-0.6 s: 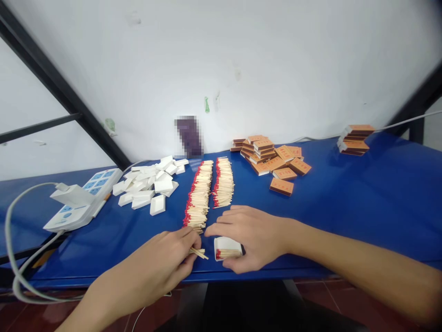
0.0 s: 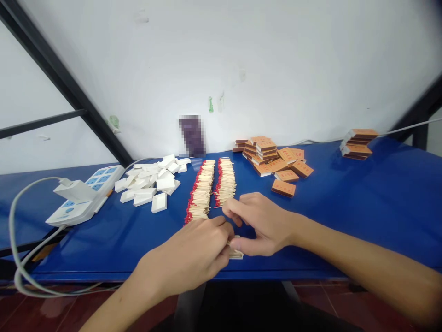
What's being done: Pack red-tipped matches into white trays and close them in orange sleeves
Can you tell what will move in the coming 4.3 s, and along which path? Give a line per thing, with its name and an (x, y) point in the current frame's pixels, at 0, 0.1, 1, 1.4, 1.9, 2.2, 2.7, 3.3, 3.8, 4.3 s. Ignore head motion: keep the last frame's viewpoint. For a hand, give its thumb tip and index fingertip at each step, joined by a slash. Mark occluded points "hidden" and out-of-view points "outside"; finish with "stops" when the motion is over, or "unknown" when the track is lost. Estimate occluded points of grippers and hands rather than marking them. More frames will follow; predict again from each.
white matchbox tray: (235, 252) (235, 252) (228, 246) (225, 248) (226, 249) (227, 249) (228, 251) stops
left hand: (224, 246)/(223, 254) (222, 249)/(223, 257) (216, 259)/(212, 240) (215, 256)/(216, 247) (216, 257)/(217, 243) (216, 258)/(221, 248) (219, 261)/(224, 248) (221, 262)/(223, 246) (183, 247)/(190, 242) (189, 247)/(196, 237)
right hand: (228, 245)/(233, 225) (227, 244)/(233, 228) (229, 251)/(233, 241) (231, 253)/(233, 250) (237, 245)/(228, 244) (239, 243)/(228, 245) (237, 244)/(226, 244) (225, 246)/(223, 243) (223, 256)/(216, 242) (228, 277)/(209, 241)

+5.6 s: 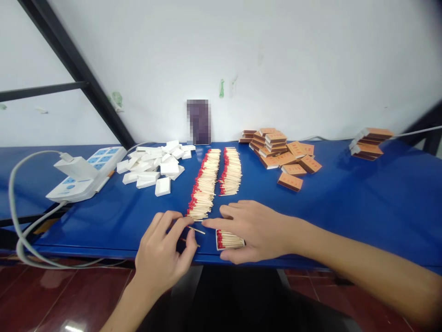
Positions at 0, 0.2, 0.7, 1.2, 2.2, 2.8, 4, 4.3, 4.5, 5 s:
white matchbox tray: (231, 239) (230, 239) (230, 238) (230, 239) (231, 239) (231, 242) (223, 249) (227, 250) (227, 250) (228, 247)
left hand: (189, 229)/(194, 223) (185, 230)/(195, 221) (192, 222)/(194, 216) (183, 247)/(184, 259) (184, 237)/(188, 241) (185, 238)/(197, 232) (182, 234)/(193, 223) (182, 234)/(193, 225) (182, 234)/(193, 226) (182, 235)/(194, 229)
right hand: (221, 260)/(205, 227) (221, 258)/(206, 225) (221, 257)/(207, 226) (224, 256)/(206, 228) (223, 254)/(207, 231) (227, 260)/(206, 237) (220, 279)/(199, 256) (218, 271)/(200, 244) (217, 267)/(199, 239) (220, 264)/(202, 237)

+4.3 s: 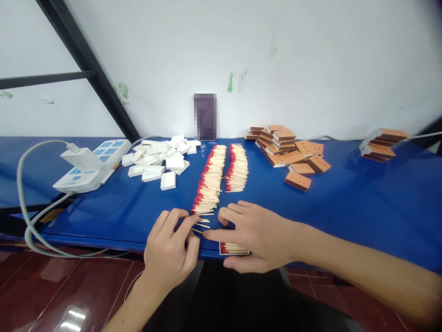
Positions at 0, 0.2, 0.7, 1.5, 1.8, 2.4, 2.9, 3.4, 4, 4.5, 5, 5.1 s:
white matchbox tray: (233, 246) (234, 246) (234, 242) (234, 241) (235, 234) stops
left hand: (188, 228)/(199, 220) (188, 229)/(199, 220) (188, 229)/(200, 224) (191, 227)/(200, 216) (191, 226)/(200, 215) (193, 226)/(201, 212) (194, 226)/(200, 216) (191, 227)/(199, 219) (190, 227)/(199, 217) (191, 227)/(200, 212) stops
right hand: (224, 266)/(206, 239) (223, 262)/(205, 234) (226, 259)/(208, 232) (231, 257)/(211, 227) (232, 244)/(215, 223) (229, 248)/(213, 219) (227, 251)/(212, 215) (228, 249)/(210, 220) (227, 251)/(213, 219) stops

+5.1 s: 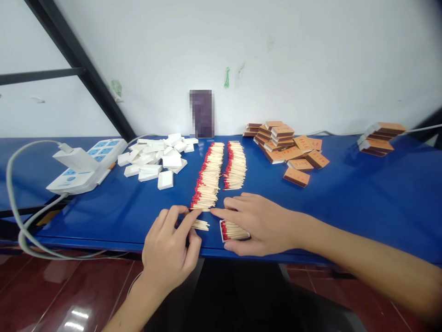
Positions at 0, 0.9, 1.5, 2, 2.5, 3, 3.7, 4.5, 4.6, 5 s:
right hand: (226, 247)/(213, 215) (230, 247)/(207, 229) (228, 251)/(208, 234) (225, 254)/(207, 230) (226, 253)/(208, 225) (225, 254)/(209, 217) (223, 251)/(210, 211) (223, 251)/(211, 217) stops

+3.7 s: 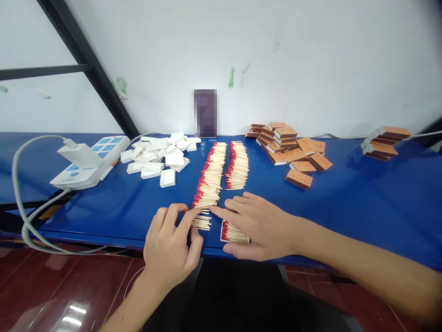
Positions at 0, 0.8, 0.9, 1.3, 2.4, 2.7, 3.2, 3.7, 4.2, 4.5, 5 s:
left hand: (192, 225)/(200, 209) (192, 226)/(199, 214) (192, 226)/(200, 214) (194, 227)/(202, 212) (192, 229)/(197, 226) (193, 228)/(198, 226) (192, 228)/(197, 227) (192, 227)/(197, 227) (194, 227)/(199, 228) (192, 226)/(200, 227) (192, 220)/(201, 220)
right hand: (224, 250)/(211, 210) (224, 250)/(213, 216) (224, 250)/(212, 217) (220, 248)/(212, 217) (235, 242)/(214, 221) (233, 243)/(213, 222) (222, 231)/(214, 220) (201, 239)/(199, 233) (206, 225)/(204, 229) (204, 224)/(202, 230) (203, 222)/(204, 228)

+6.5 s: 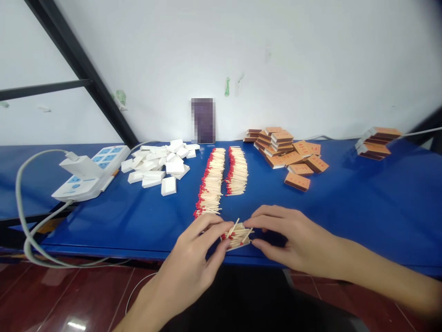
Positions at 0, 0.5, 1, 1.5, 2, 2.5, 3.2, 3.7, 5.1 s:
pair of red-tipped matches: (196, 231) (196, 231) (196, 231) (211, 228) (246, 223) hidden hidden hidden hidden
left hand: (225, 240)/(238, 228) (183, 244)/(194, 242) (194, 235)/(195, 228) (199, 229)/(197, 236) (234, 232)/(232, 239) (222, 244)/(223, 236) (221, 236)/(230, 235) (224, 240)/(240, 228) (227, 253)/(236, 237)
right hand: (255, 240)/(241, 233) (250, 245)/(238, 232) (253, 255)/(225, 213) (250, 252)/(232, 224) (251, 249)/(246, 233) (255, 236)/(246, 229) (248, 238)/(238, 236) (242, 238)/(235, 236) (244, 242)/(243, 242)

